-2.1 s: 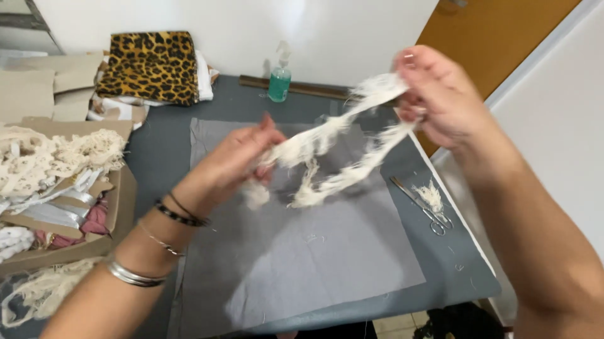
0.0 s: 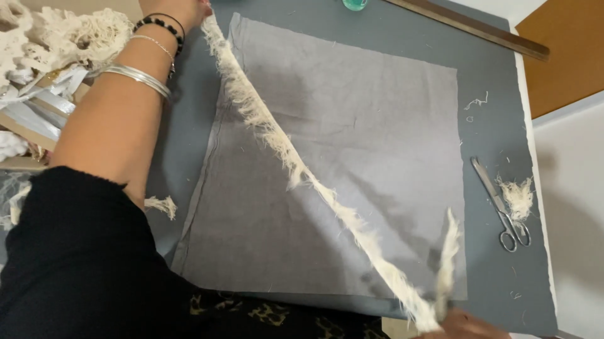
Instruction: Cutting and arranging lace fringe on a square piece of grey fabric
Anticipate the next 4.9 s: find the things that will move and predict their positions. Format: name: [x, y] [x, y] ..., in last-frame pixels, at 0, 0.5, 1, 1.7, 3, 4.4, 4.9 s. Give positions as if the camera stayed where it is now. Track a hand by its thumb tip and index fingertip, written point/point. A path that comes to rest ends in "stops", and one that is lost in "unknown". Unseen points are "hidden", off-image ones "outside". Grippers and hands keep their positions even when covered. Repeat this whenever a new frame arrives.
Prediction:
long cream lace fringe strip: [316, 186] [336, 170] [350, 177] [372, 195] [369, 181] [375, 185] [373, 185]
left hand: [228, 15]/[222, 23] [230, 6]/[230, 9] [248, 19]/[263, 23] [268, 71]/[258, 45] [326, 157]/[300, 156] [322, 152]/[326, 139] [330, 184]/[328, 166]
right hand: outside/[420, 323] [435, 315]/[429, 287] [454, 295]/[452, 267] [491, 308]/[486, 296] [408, 229]/[410, 215] stops

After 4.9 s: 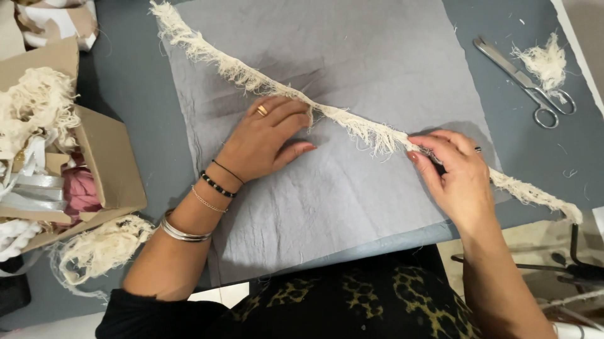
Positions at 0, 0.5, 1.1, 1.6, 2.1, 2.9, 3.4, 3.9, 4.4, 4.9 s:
long cream lace fringe strip: [359, 126] [356, 124] [340, 115] [344, 111] [343, 116] [336, 103] [343, 112] [341, 110] [353, 110] [365, 117]
left hand: [313, 145]/[306, 127] [287, 115]/[289, 103] [201, 55]/[205, 51] [179, 36]/[183, 36] [163, 37]/[181, 12] unknown
right hand: [413, 153]/[410, 140] [413, 151]/[410, 138] [424, 145]/[422, 140] [430, 149]/[436, 148] [434, 149]/[441, 146] [522, 174]/[520, 174] [536, 202]/[529, 203] [513, 184]/[521, 188] [534, 187]/[535, 195] outside

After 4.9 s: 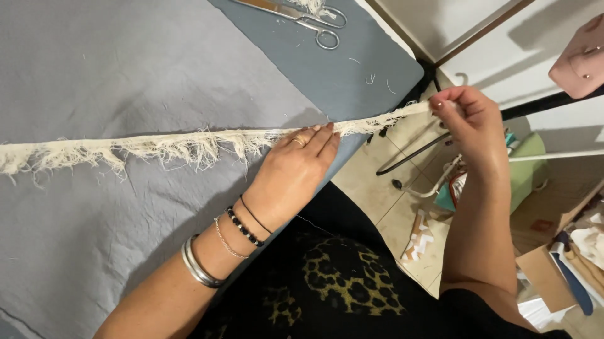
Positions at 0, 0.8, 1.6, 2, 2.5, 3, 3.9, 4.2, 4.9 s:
long cream lace fringe strip: [146, 148] [108, 156] [102, 156] [137, 148] [139, 147] [127, 151] stops
short cream lace fringe piece: hidden hidden hidden hidden hidden hidden [390, 120] [389, 122] [341, 45]
metal scissors: [297, 16] [293, 19] [379, 124] [379, 190] [364, 168] [366, 170] [363, 169] [362, 168] [393, 99]
left hand: [316, 158]/[336, 136] [322, 160]/[332, 139] [324, 156]/[331, 147] [328, 153]/[341, 139] [324, 153]/[343, 134] [340, 132]/[362, 113] [380, 114]/[380, 117] [381, 120]/[381, 122] [326, 59]/[300, 63]
right hand: [435, 99]/[433, 100] [333, 45]/[315, 7] [390, 182]/[377, 167] [391, 234]/[385, 240] [357, 200]/[357, 207] [355, 199]/[363, 206] [354, 197]/[358, 200] [353, 195]/[357, 197] [398, 151]/[406, 117]

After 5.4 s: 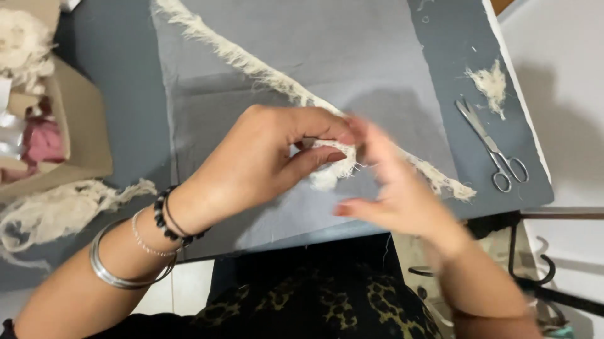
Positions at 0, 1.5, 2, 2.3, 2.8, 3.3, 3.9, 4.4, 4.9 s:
short cream lace fringe piece: [335, 162] [232, 195] [253, 194] [251, 196] [266, 209] [245, 201] [244, 205] [256, 200] [273, 191]
left hand: [339, 155]/[351, 141] [209, 210]/[209, 196] [232, 196]/[239, 191] [226, 198]/[234, 196] [222, 214]/[223, 207] [242, 227]/[256, 203] [244, 229]/[255, 209] [265, 223]/[279, 203] [265, 202]/[275, 193]
right hand: [348, 198]/[360, 117] [250, 191]/[250, 188] [260, 184]/[257, 191] [273, 187]/[270, 187] [316, 191]/[306, 186] [280, 201]/[267, 189] [269, 201]/[268, 182] [294, 190]/[292, 180] [307, 182]/[303, 171]

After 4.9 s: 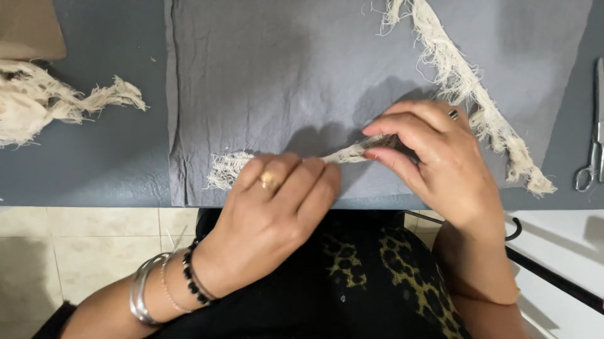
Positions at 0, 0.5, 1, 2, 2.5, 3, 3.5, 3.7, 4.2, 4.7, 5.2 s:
short cream lace fringe piece: [326, 158] [360, 165] [382, 168] [370, 166] [375, 156] [371, 151] [366, 180] [360, 177] [344, 164] [310, 165] [304, 137]
left hand: [322, 183]/[335, 169] [368, 174]/[353, 160] [382, 166]/[375, 173] [364, 154]/[366, 156] [358, 152]/[364, 145] [331, 159]/[370, 157] [335, 184]/[384, 172] [339, 181]/[363, 172] [286, 175]/[295, 167] [251, 161]/[255, 150] [263, 179]/[271, 146]
right hand: [370, 149]/[370, 132] [381, 161]/[385, 156] [390, 173]/[400, 152] [371, 177]/[385, 137] [358, 176]/[381, 118] [366, 172]/[387, 128] [388, 183]/[405, 127] [372, 175]/[375, 142] [403, 154]/[416, 140] [366, 149]/[364, 129] [342, 154]/[334, 140]

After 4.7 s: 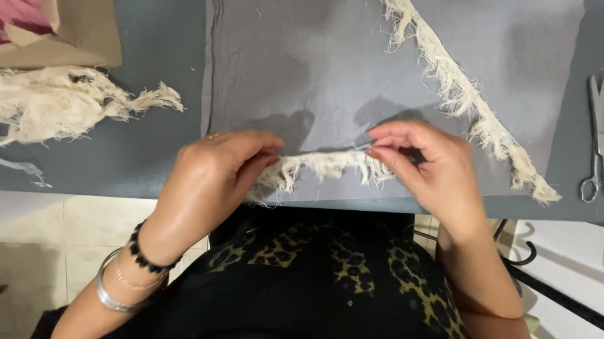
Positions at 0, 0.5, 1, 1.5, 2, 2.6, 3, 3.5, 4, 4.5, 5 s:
short cream lace fringe piece: [326, 164] [321, 138] [300, 141] [285, 147] [274, 152] [361, 145] [360, 145] [363, 143] [309, 139] [317, 142] [328, 144]
left hand: [274, 158]/[278, 148] [285, 173]/[293, 144] [283, 196]/[256, 148] [270, 194]/[263, 170] [254, 198]/[233, 177] [147, 180]/[168, 169] [232, 172]/[236, 150] [149, 204]/[169, 194] [249, 173]/[262, 147] [310, 206]/[298, 160] [238, 190]/[228, 159]
right hand: [376, 152]/[374, 133] [355, 154]/[347, 142] [318, 172]/[317, 130] [285, 176]/[270, 140] [277, 174]/[269, 136] [286, 161]/[264, 141] [285, 161]/[262, 135] [285, 161]/[264, 135] [304, 173]/[292, 148] [333, 171]/[328, 140] [382, 167]/[390, 135]

